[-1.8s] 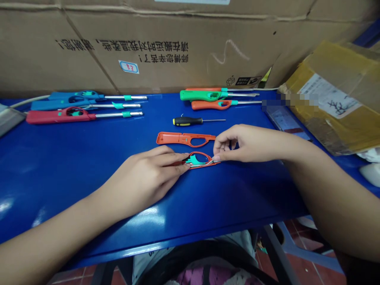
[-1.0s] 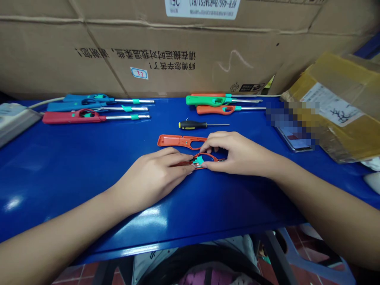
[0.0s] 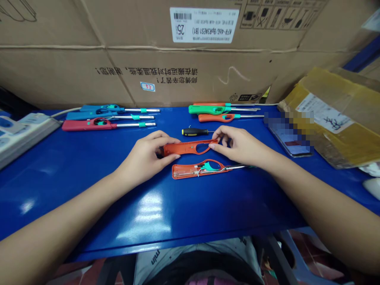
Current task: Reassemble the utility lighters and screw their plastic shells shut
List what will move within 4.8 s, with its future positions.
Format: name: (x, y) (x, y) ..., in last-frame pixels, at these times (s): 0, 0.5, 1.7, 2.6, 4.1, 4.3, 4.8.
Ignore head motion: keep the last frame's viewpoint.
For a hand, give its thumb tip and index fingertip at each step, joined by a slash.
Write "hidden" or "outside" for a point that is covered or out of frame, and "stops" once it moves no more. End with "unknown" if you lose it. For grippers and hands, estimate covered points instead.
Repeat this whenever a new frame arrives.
orange utility lighter body: (205, 169) (205, 169) (204, 171) (200, 158) (200, 154) (201, 155) (205, 163)
orange plastic shell half: (191, 147) (196, 159) (199, 169) (196, 155) (196, 153) (198, 154) (201, 161)
left hand: (179, 153)/(180, 146) (177, 156)/(191, 152) (187, 180)/(189, 173) (185, 164)/(192, 157) (183, 159)/(189, 155) (188, 162)/(188, 155) (188, 169)/(196, 160)
right hand: (210, 146)/(214, 143) (210, 168)/(206, 157) (214, 175)/(204, 166) (208, 161)/(201, 158) (215, 158)/(219, 157) (222, 157)/(223, 157) (205, 168)/(198, 158)

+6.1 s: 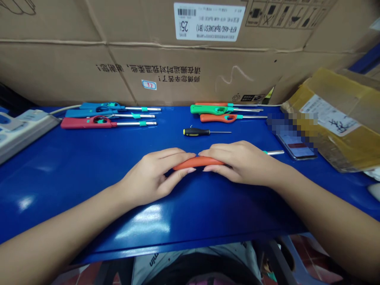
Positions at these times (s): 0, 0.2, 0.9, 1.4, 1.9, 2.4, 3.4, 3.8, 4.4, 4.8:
orange utility lighter body: (205, 162) (202, 155) (201, 159) (200, 157) (201, 153) (204, 160) (210, 159) (209, 158) (206, 160) (202, 160)
orange plastic shell half: (201, 161) (197, 155) (196, 159) (195, 158) (196, 154) (199, 160) (204, 158) (204, 158) (201, 161) (198, 160)
left hand: (189, 170)/(196, 159) (184, 166)/(191, 155) (188, 168)/(193, 158) (190, 168)/(194, 157) (187, 166)/(195, 155) (193, 156)/(189, 167) (196, 163)/(193, 158) (195, 160)/(195, 160) (191, 168)/(198, 159) (191, 169)/(194, 158)
right hand: (207, 170)/(204, 162) (211, 162)/(208, 156) (212, 162)/(217, 162) (211, 159)/(210, 159) (215, 157)/(211, 156) (212, 152)/(216, 162) (204, 171)/(207, 159) (202, 165)/(207, 161) (208, 166)/(205, 164) (208, 165)/(205, 159)

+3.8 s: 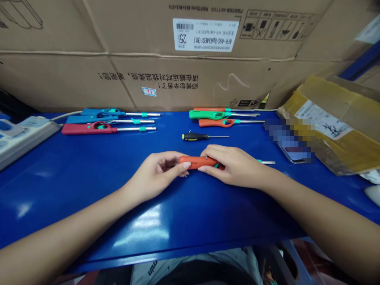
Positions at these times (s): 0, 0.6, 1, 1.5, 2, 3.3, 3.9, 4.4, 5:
black and yellow screwdriver: (202, 137) (202, 137) (202, 137) (202, 137) (202, 137) (238, 123) (223, 136) stops
tiny silver screw: hidden hidden hidden hidden hidden (185, 139) (181, 162) (184, 164) (181, 164)
left hand: (194, 165)/(194, 164) (190, 172)/(197, 164) (190, 173)/(194, 163) (188, 165)/(189, 159) (185, 163)/(192, 155) (191, 134)/(184, 137) (179, 160)/(181, 151) (184, 164)/(185, 155) (184, 163)/(184, 157)
right hand: (201, 170)/(206, 166) (207, 171)/(204, 168) (207, 169)/(204, 164) (221, 159)/(217, 160) (215, 139)/(208, 131) (259, 98)/(244, 114) (235, 111)/(222, 128) (237, 113)/(224, 131) (237, 117)/(221, 132)

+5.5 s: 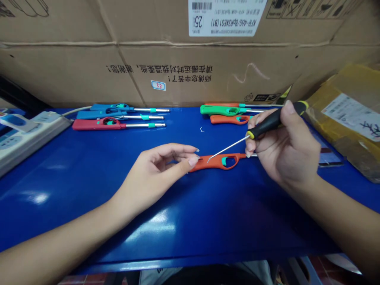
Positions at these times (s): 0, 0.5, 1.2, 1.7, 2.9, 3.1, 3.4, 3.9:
orange utility lighter body: (217, 162) (227, 169) (227, 172) stops
orange plastic shell half: (212, 162) (222, 170) (223, 173) stops
black and yellow screwdriver: (259, 130) (256, 139) (247, 153) (246, 156) (213, 156) (213, 154) (210, 153) (207, 158)
tiny silver screw: (208, 160) (204, 174) (201, 181) (200, 182) hidden hidden hidden hidden
left hand: (200, 160)/(198, 151) (210, 187)/(210, 168) (211, 191)/(211, 171) (211, 192)/(211, 173) stops
right hand: (284, 102)/(258, 124) (262, 123)/(247, 137) (246, 145)/(242, 155) (240, 152)/(236, 160) (205, 162)/(185, 134) (212, 153)/(191, 106) (206, 151)/(183, 116) (199, 164)/(179, 127)

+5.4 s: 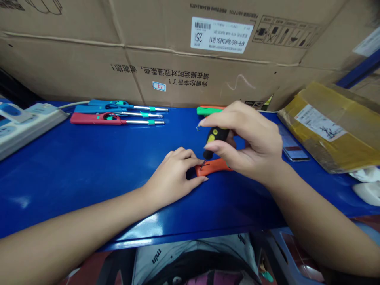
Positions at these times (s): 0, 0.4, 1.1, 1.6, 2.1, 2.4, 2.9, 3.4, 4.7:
orange utility lighter body: (221, 165) (221, 165) (222, 166) (221, 166) (217, 168) (221, 166) (220, 170) (220, 169) (203, 163)
orange plastic shell half: (217, 165) (218, 165) (218, 166) (218, 166) (215, 168) (218, 166) (217, 170) (217, 169) (200, 164)
black and yellow screwdriver: (213, 142) (211, 140) (217, 142) (221, 142) (220, 144) (221, 143) (218, 141) (220, 142) hidden
left hand: (206, 178)/(206, 166) (208, 177)/(207, 165) (207, 178)/(206, 166) (207, 177)/(207, 166) (207, 176)/(204, 170) (208, 177)/(205, 169) (208, 177)/(208, 169) (208, 177)/(206, 171) (200, 172)/(203, 161)
right hand: (207, 146)/(201, 130) (215, 140)/(193, 121) (219, 141)/(195, 124) (209, 144)/(206, 126) (206, 151)/(195, 126) (213, 146)/(197, 136) (213, 143)/(200, 127) (210, 147)/(197, 132) (239, 144)/(249, 108)

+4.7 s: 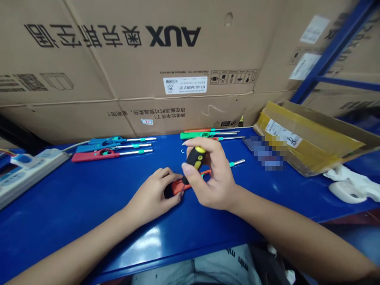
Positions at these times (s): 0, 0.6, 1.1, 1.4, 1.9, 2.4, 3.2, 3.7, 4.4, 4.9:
orange utility lighter body: (189, 183) (201, 129) (202, 131) stops
orange plastic shell half: (186, 184) (197, 129) (199, 131) stops
black and yellow screwdriver: (193, 162) (179, 193) (190, 169) (190, 161) (182, 164) (157, 153) (170, 154) stops
red utility lighter: (100, 155) (100, 155) (100, 155) (100, 155) (100, 155) (100, 155) (95, 156) (115, 171) (162, 191) (195, 198)
left hand: (181, 193)/(184, 182) (193, 133)/(193, 128) unknown
right hand: (184, 169)/(183, 146) (169, 204)/(163, 187) (184, 173)/(180, 168) (183, 167)/(177, 160) (182, 168)/(178, 164) (184, 164)/(175, 158) (175, 186)/(167, 169) (175, 184)/(174, 175) (193, 196)/(189, 182) (213, 208)/(209, 191)

